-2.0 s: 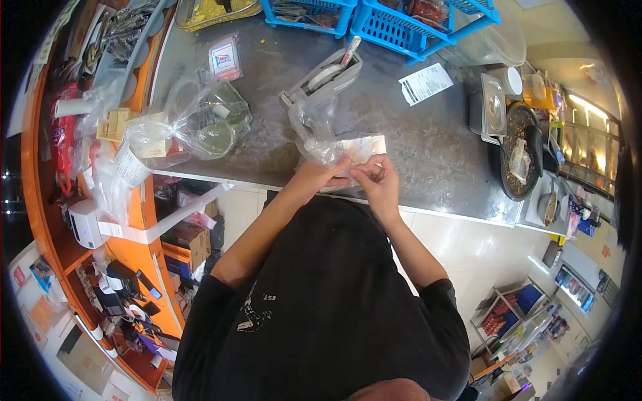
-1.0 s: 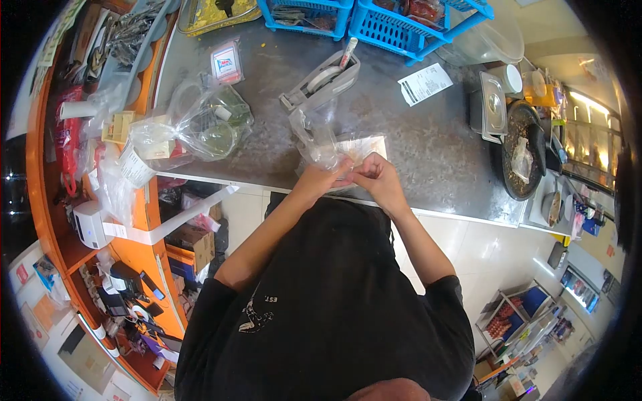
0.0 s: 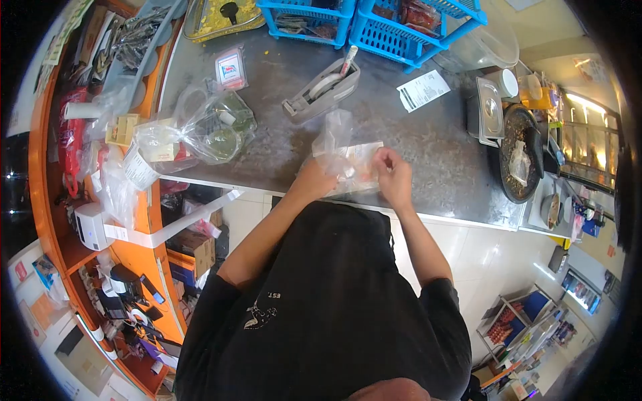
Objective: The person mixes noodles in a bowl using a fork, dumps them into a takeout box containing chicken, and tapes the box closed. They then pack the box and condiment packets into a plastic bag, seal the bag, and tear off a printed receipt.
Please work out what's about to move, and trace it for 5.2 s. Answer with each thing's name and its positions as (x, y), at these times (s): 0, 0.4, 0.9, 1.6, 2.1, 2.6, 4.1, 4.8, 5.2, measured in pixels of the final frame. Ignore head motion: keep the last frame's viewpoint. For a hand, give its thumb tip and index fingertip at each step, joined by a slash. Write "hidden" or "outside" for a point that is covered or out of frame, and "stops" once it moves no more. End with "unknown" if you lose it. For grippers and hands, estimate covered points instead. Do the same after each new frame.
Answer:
short white order slip: (422, 90) (422, 90) (422, 90) hidden hidden hidden (433, 119) (406, 152) (405, 152)
small white sticker label: hidden hidden hidden (126, 232) (125, 231) (119, 225) (477, 219) (413, 148) (413, 137)
long white label backing strip: (164, 236) (164, 236) (164, 236) (154, 226) (150, 224) (154, 236) stops
left hand: (339, 172)/(345, 167) (337, 169)/(342, 165) (307, 198)/(311, 176) (130, 239)/(130, 237) (124, 244)/(122, 240) (112, 248)/(114, 238) (415, 117)/(418, 106) (398, 134)/(411, 122) (396, 129)/(410, 122)
right hand: (378, 161)/(377, 159) (365, 179)/(364, 175) (403, 124)/(403, 121) (114, 248)/(110, 248) (115, 244)/(114, 244) (106, 235)/(103, 234) (490, 223)/(492, 223) (424, 142)/(425, 139) (418, 134)/(419, 132)

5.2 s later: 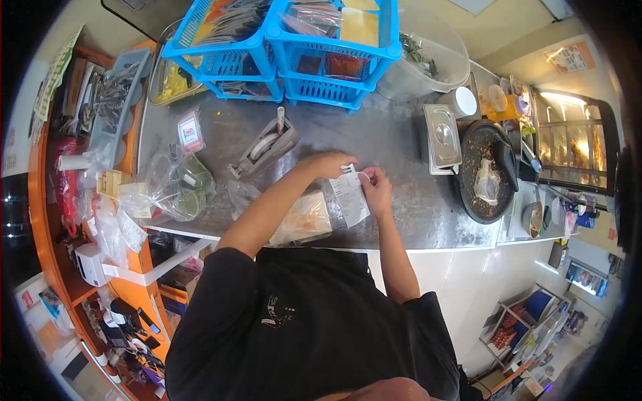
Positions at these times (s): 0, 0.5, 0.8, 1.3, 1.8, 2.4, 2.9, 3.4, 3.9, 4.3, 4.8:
takeout box in clear plastic bag: (301, 220) (301, 220) (301, 220) (301, 220) (269, 211) (278, 225) (266, 208) (124, 201) (91, 211) (91, 226) (93, 207)
short white order slip: (349, 196) (350, 197) (352, 194) (315, 234) (323, 237) (294, 259) (274, 256) (134, 258) (80, 252) (76, 264) hidden
small white sticker label: (362, 177) (361, 175) (368, 177) (315, 200) (322, 197) hidden hidden hidden hidden hidden hidden
left hand: (340, 174)/(355, 164) (342, 177)/(358, 164) (356, 181)/(364, 160) (302, 216)/(299, 200) (309, 232)/(318, 206) (271, 269)/(274, 253) (168, 265)/(167, 257) (119, 266)/(120, 261) (138, 309)/(139, 304) (143, 314)/(142, 310) (131, 279)/(132, 274)
right hand: (361, 176)/(364, 174) (360, 175)/(362, 173) (357, 187)/(363, 176) (309, 224)/(321, 218) (317, 226)/(336, 218) (279, 238)/(275, 225) (260, 230)/(257, 218) (60, 245)/(54, 236) (60, 246)/(62, 243) (66, 268)/(67, 265) (63, 54)/(58, 44)

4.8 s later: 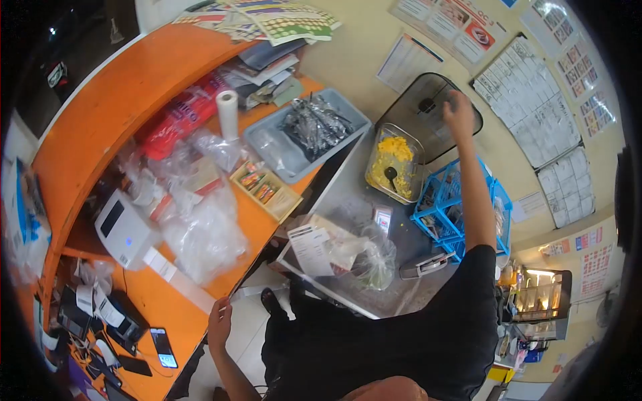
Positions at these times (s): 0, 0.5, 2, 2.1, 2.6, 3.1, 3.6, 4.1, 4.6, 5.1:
dark mesh food cover: (429, 112) (430, 120) (387, 170) stops
printed receipt with QR code: (111, 315) (111, 315) (111, 315) (111, 315) (110, 315) (106, 342) (137, 347) (125, 352) (104, 352) (100, 356)
short printed receipt stub: hidden hidden hidden hidden (92, 305) (112, 337) (141, 373) (140, 386) outside outside
left hand: (231, 307)/(228, 300) (280, 297)/(275, 287) (243, 328)/(245, 320) (219, 339)/(220, 331) (141, 340)/(128, 333) (147, 345)/(130, 332) (150, 340)/(133, 329) (116, 343)/(123, 331) (78, 343)/(81, 322) (73, 348)/(71, 324)
right hand: (445, 103)/(451, 91) (456, 125)/(460, 119) (356, 211)/(351, 208) (305, 233)/(300, 232) (107, 306)/(108, 296) (116, 342)/(112, 338) (146, 350)/(146, 349) (125, 353)/(123, 347) (142, 369)/(139, 362) (142, 373)/(139, 366)

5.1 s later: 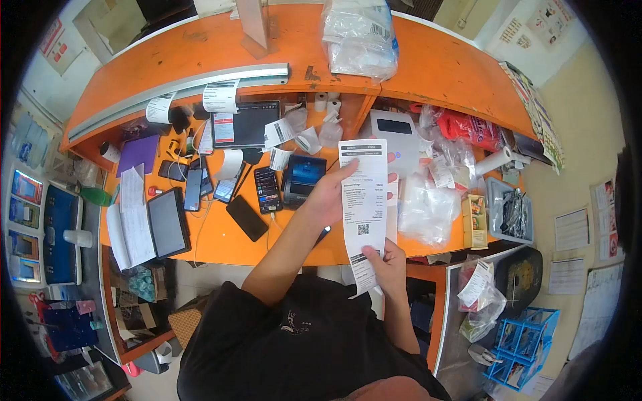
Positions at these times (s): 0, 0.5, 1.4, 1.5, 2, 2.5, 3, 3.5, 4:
printed receipt with QR code: (364, 197) (364, 204) (373, 253) (366, 258) (336, 255) (258, 241) (267, 247) (441, 250) (510, 399)
short printed receipt stub: (364, 275) (358, 274) (387, 273) (388, 274) (374, 264) (349, 205) (276, 142) hidden hidden
left hand: (357, 157)/(380, 146) (359, 164)/(380, 148) (379, 238)/(380, 232) (376, 244)/(377, 240) (365, 232)/(364, 234) (263, 218)/(270, 222) (282, 230)/(271, 212) (422, 226)/(425, 205) (520, 380)/(529, 363)
right hand: (365, 248)/(362, 240) (363, 252)/(361, 241) (384, 246)/(387, 241) (383, 249)/(383, 246) (371, 239)/(372, 239) (352, 185)/(352, 181) (286, 181)/(279, 183) (437, 279)/(442, 279) (473, 392)/(475, 391)

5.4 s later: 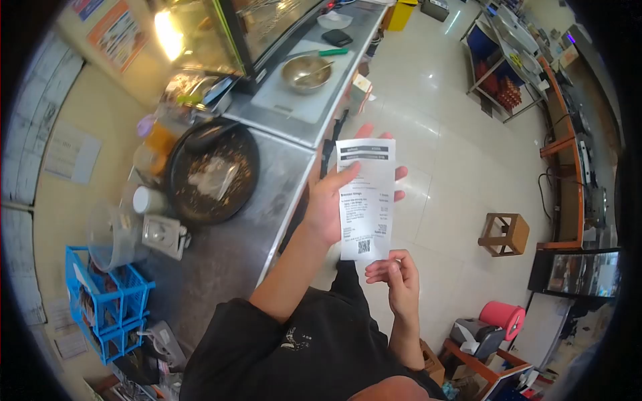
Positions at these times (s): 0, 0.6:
printed receipt with QR code: (365, 199) (428, 49)
left hand: (358, 164)/(370, 128) (422, 26)/(416, 17)
right hand: (390, 263)/(383, 259) (477, 141)/(467, 161)

